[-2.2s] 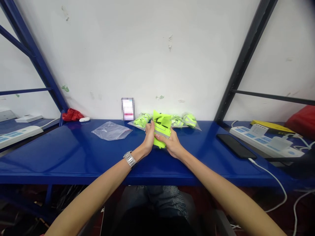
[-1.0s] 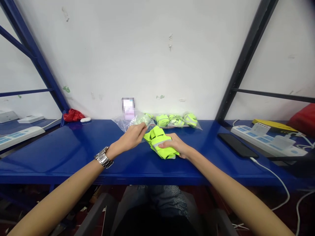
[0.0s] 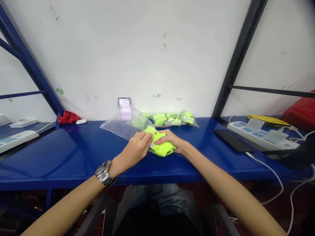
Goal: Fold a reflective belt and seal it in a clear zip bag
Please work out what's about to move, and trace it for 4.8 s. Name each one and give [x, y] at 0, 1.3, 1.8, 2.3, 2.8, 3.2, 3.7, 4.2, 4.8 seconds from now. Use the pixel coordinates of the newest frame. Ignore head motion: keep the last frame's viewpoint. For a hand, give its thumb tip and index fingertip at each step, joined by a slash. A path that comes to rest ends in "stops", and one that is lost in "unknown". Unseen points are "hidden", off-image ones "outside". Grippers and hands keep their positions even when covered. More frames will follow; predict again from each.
neon yellow reflective belt: [159, 142] [157, 145] [161, 148] [164, 152] [164, 154] [163, 156] [161, 156] [159, 157] [153, 155]
clear zip bag: [126, 124] [125, 137] [134, 142] [135, 151] [132, 146] [131, 145] [130, 144] stops
left hand: [150, 140]/[151, 142] [150, 139]/[152, 140] [147, 163]/[158, 132] [153, 162]/[161, 141] [155, 165]/[164, 139] [153, 166]/[164, 134] [152, 166]/[167, 133] [149, 166]/[163, 133] [152, 161]/[167, 135]
right hand: [155, 143]/[152, 138] [152, 147]/[149, 143] [161, 149]/[154, 141] [161, 155]/[155, 152] [155, 152]/[153, 151] [164, 161]/[154, 152] [157, 158]/[153, 149] [154, 154]/[152, 156] [154, 147]/[151, 148]

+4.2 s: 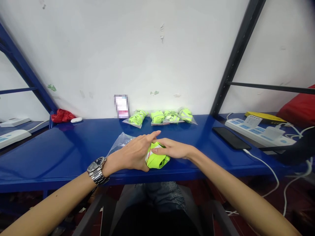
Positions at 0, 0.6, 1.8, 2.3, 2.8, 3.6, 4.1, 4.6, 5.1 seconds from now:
neon yellow reflective belt: [156, 156] [150, 153] [149, 151] [149, 151] [148, 149] [141, 140] [138, 141] [135, 141] [152, 135]
clear zip bag: [125, 144] [126, 146] [129, 144] [132, 141] [134, 140] [139, 140] [138, 142] [135, 141] [152, 137]
left hand: [147, 165]/[160, 131] [149, 160]/[164, 133] [154, 163]/[162, 136] [145, 163]/[155, 141] [146, 160]/[156, 140] [156, 149]/[158, 131] [157, 147]/[158, 133] [158, 145]/[160, 130] [156, 118]/[160, 108]
right hand: [151, 153]/[149, 154] [151, 146]/[148, 147] [152, 157]/[148, 151] [153, 154]/[155, 154] [155, 157]/[154, 154] [157, 146]/[153, 144] [168, 154]/[163, 154] [153, 146]/[165, 146] [166, 125]/[170, 132]

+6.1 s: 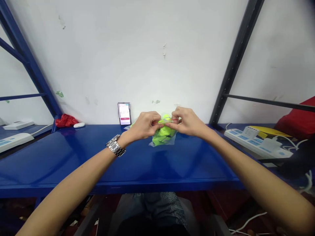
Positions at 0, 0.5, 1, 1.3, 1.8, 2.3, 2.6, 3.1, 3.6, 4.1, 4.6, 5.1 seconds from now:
neon yellow reflective belt: [164, 132] [162, 135] [162, 140] [161, 140] [160, 141] [160, 142] [158, 142] [158, 145] [156, 148] [164, 143] [163, 143] [161, 145]
clear zip bag: [164, 132] [162, 135] [162, 140] [161, 139] [160, 140] [160, 141] [158, 141] [158, 145] [156, 147] [164, 143] [163, 143] [161, 144]
left hand: [163, 126]/[153, 129] [161, 140]/[166, 129] [161, 141]/[163, 133] [159, 136]/[160, 136] [154, 128]/[157, 128] [159, 129]/[158, 129] [156, 127]/[154, 129] [152, 132]/[154, 132] [159, 131]/[158, 133] [160, 132]/[158, 133] [160, 133]/[158, 134] [160, 134]/[159, 137]
right hand: [166, 126]/[177, 126] [169, 142]/[171, 136] [166, 143]/[174, 147] [168, 141]/[173, 142] [172, 129]/[174, 131] [171, 127]/[172, 130] [163, 128]/[161, 126] [166, 133]/[163, 131] [166, 134]/[165, 136] [166, 131]/[165, 131] [167, 134]/[168, 134] [166, 133]/[168, 136]

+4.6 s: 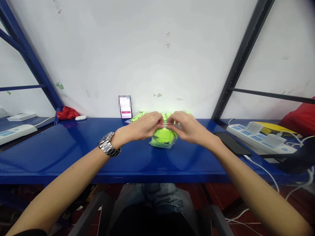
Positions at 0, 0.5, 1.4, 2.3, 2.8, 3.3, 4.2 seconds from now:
neon yellow reflective belt: [164, 136] [163, 138] [163, 142] [163, 143] [162, 144] [162, 144] [150, 146]
clear zip bag: [164, 136] [163, 137] [163, 141] [163, 141] [162, 143] [163, 143] [151, 146]
left hand: [161, 126]/[159, 127] [161, 126]/[160, 129] [159, 136]/[157, 137] [158, 139]/[156, 141] [158, 137]/[157, 141] [158, 136]/[158, 141] [139, 156]/[147, 158]
right hand: [168, 127]/[170, 127] [168, 126]/[170, 129] [172, 133]/[171, 137] [173, 135]/[170, 142] [171, 139]/[171, 141] [185, 137]/[179, 141] [160, 146]/[160, 147]

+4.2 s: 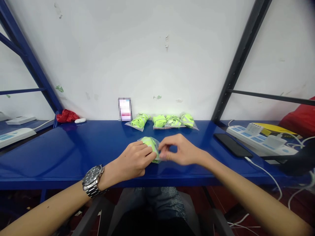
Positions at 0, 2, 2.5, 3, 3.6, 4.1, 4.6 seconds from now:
neon yellow reflective belt: [150, 148] [166, 137] [166, 137] [166, 137] [162, 134] [162, 133] [160, 135]
clear zip bag: [151, 149] [168, 139] [168, 139] [168, 139] [162, 135] stops

